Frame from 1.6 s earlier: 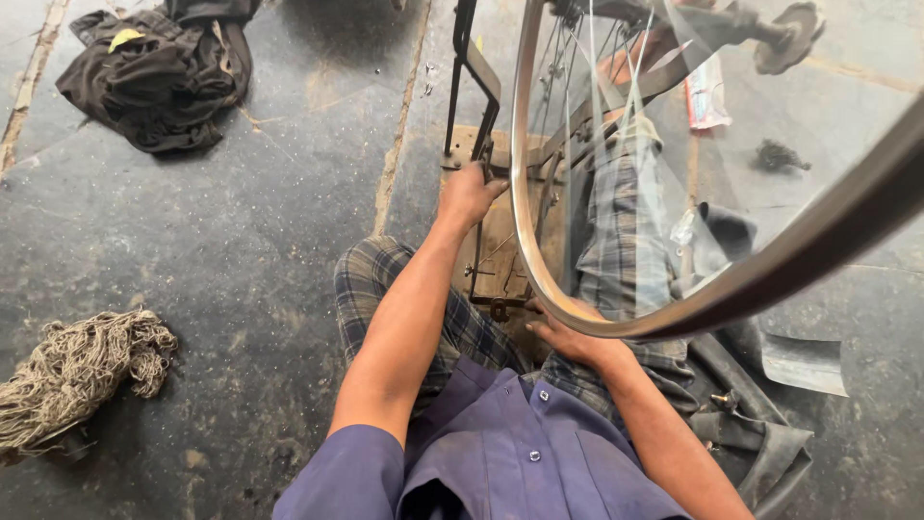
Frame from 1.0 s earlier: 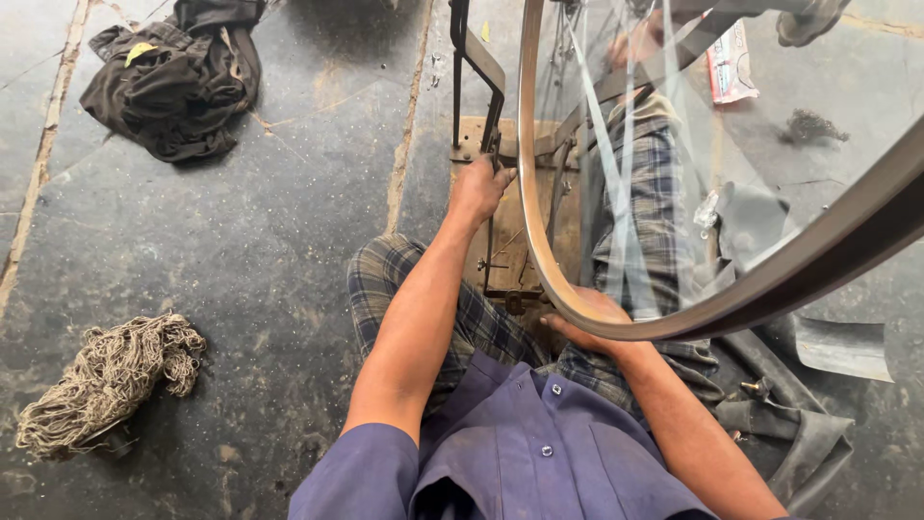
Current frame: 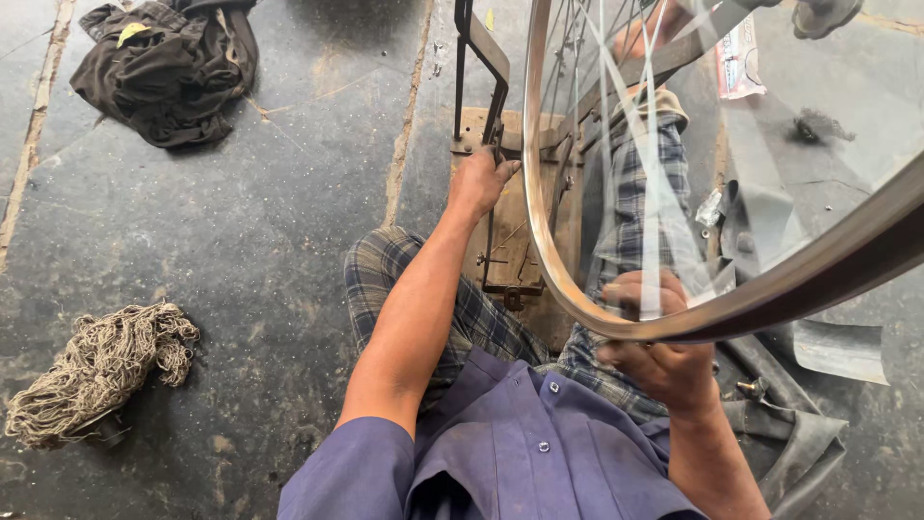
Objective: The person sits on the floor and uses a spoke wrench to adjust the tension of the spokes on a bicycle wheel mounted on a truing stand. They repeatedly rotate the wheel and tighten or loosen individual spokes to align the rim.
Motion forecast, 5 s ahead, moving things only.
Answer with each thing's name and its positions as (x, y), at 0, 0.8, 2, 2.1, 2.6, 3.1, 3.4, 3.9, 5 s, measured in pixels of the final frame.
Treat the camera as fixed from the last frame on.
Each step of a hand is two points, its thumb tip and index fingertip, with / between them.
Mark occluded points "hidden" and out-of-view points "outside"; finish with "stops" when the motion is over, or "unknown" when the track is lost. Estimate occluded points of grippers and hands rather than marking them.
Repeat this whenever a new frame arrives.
right hand: (591, 358)/(600, 323) (640, 379)/(690, 323) (539, 299)/(563, 258) (553, 322)/(581, 266) (568, 281)/(570, 251) (558, 285)/(559, 254) (555, 283)/(555, 253) (568, 312)/(579, 291) (566, 298)/(570, 281)

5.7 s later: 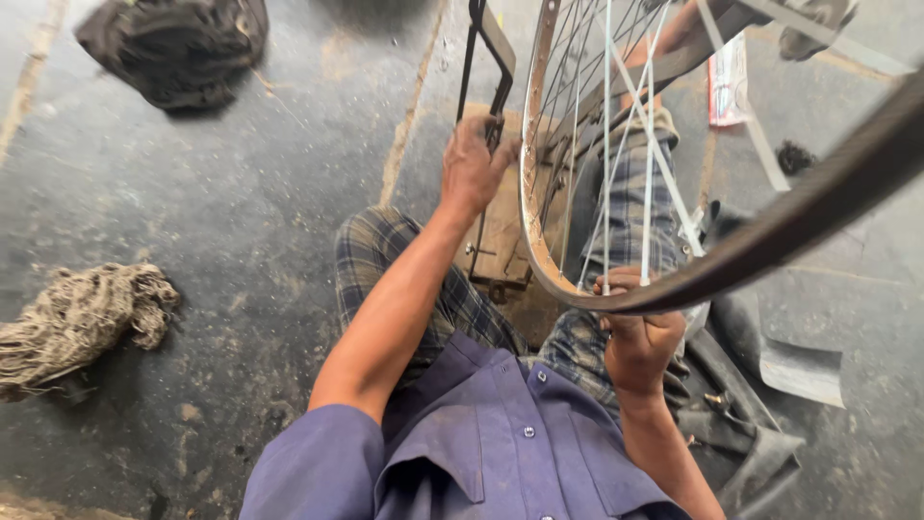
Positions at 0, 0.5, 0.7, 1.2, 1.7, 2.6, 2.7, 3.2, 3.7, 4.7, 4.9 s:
spoked bicycle wheel: (686, 116) outside outside outside outside outside (607, 29) (654, 89) (668, 117) (662, 111) (662, 109)
small metal spoke wrench: hidden hidden hidden hidden hidden hidden hidden (597, 302) (572, 219) (555, 198) (558, 201)
left hand: (519, 147)/(493, 126) (543, 158)/(530, 121) (543, 160)/(531, 138) (553, 170)/(533, 155) (568, 170)/(564, 160) (551, 161)/(558, 150) (549, 158)/(542, 149) (552, 189)/(541, 139) (555, 188)/(547, 137) (537, 172)/(553, 151) (537, 173)/(552, 150)
right hand: (617, 297)/(604, 287) (552, 281)/(547, 275) (519, 284)/(515, 275) (498, 282)/(498, 273) (522, 305)/(515, 296) (766, 441)/(695, 384) (707, 363)/(657, 340) (606, 272)/(586, 268) (579, 208)/(578, 193) (547, 210)/(561, 181) (548, 215)/(569, 188)

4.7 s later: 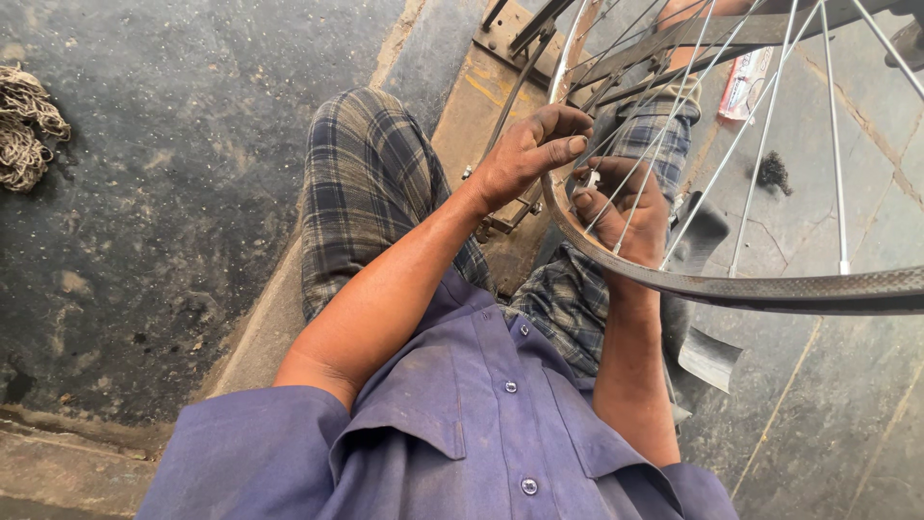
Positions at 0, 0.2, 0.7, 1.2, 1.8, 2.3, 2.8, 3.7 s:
spoked bicycle wheel: (736, 130) (736, 127) (736, 122) (764, 100) (829, 29) outside outside (758, 77)
small metal spoke wrench: (588, 181) (589, 185) (582, 189) (560, 192) (584, 204) (582, 205) hidden hidden
left hand: (578, 145)/(586, 124) (578, 146)/(584, 123) (576, 148)/(582, 125) (570, 153)/(576, 131) (572, 195)/(602, 182) (618, 184)/(602, 185) (587, 195)/(574, 163) (569, 144)/(574, 125)
right hand: (578, 192)/(597, 164) (577, 197)/(601, 173) (573, 197)/(594, 186) (571, 200)/(559, 184) (611, 218)/(594, 172) (600, 208)/(594, 175) (602, 231)/(601, 165) (626, 160)/(623, 150)

